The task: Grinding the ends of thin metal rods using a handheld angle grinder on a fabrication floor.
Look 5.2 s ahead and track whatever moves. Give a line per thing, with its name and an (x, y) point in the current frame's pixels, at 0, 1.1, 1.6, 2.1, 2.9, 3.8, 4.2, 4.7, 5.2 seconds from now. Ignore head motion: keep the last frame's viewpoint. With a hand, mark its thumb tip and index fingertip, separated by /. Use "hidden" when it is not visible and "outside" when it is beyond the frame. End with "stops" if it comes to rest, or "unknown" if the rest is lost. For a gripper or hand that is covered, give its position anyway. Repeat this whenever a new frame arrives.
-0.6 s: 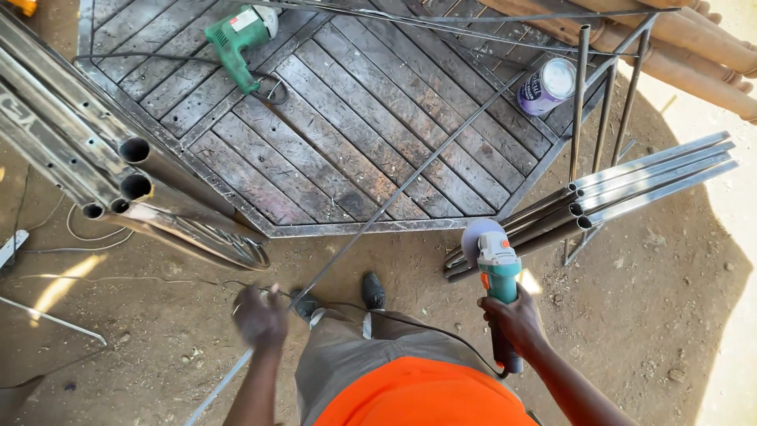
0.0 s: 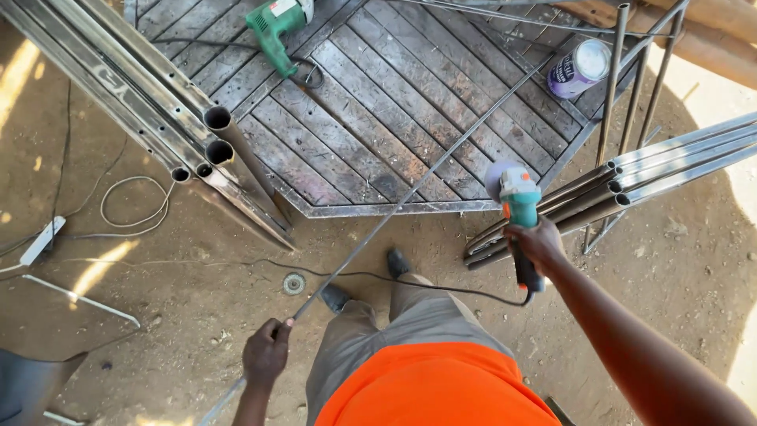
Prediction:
teal and white angle grinder: (520, 208) (457, 194) (380, 281) (413, 234) (498, 172) (420, 281) (413, 297) (392, 280) (362, 294)
long thin metal rod: (388, 218) (375, 242) (370, 242) (369, 248) (386, 207) (377, 218) (365, 225) (365, 230) (350, 259)
left hand: (290, 320)/(287, 340) (286, 330)/(292, 346) (284, 332)/(289, 345) (288, 331)/(292, 351) (294, 311)/(286, 316) (208, 404)/(212, 385) (211, 388)/(217, 381) outside/(195, 425) outside
right hand: (503, 232)/(513, 226) (462, 217)/(469, 202) (397, 304)/(393, 271) (426, 265)/(429, 234) (490, 200)/(501, 191) (413, 310)/(427, 301) (402, 330)/(419, 317) (388, 314)/(406, 292) (361, 328)/(373, 298)

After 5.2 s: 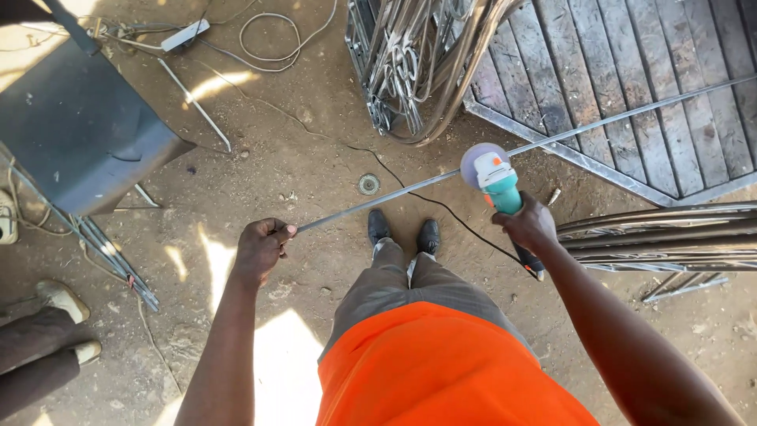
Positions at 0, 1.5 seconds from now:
teal and white angle grinder: (503, 192) (484, 237)
long thin metal rod: (535, 144) (513, 153)
left hand: (293, 227)/(294, 234) (306, 235)/(300, 234)
right hand: (489, 219)/(507, 202) (471, 266)/(491, 247)

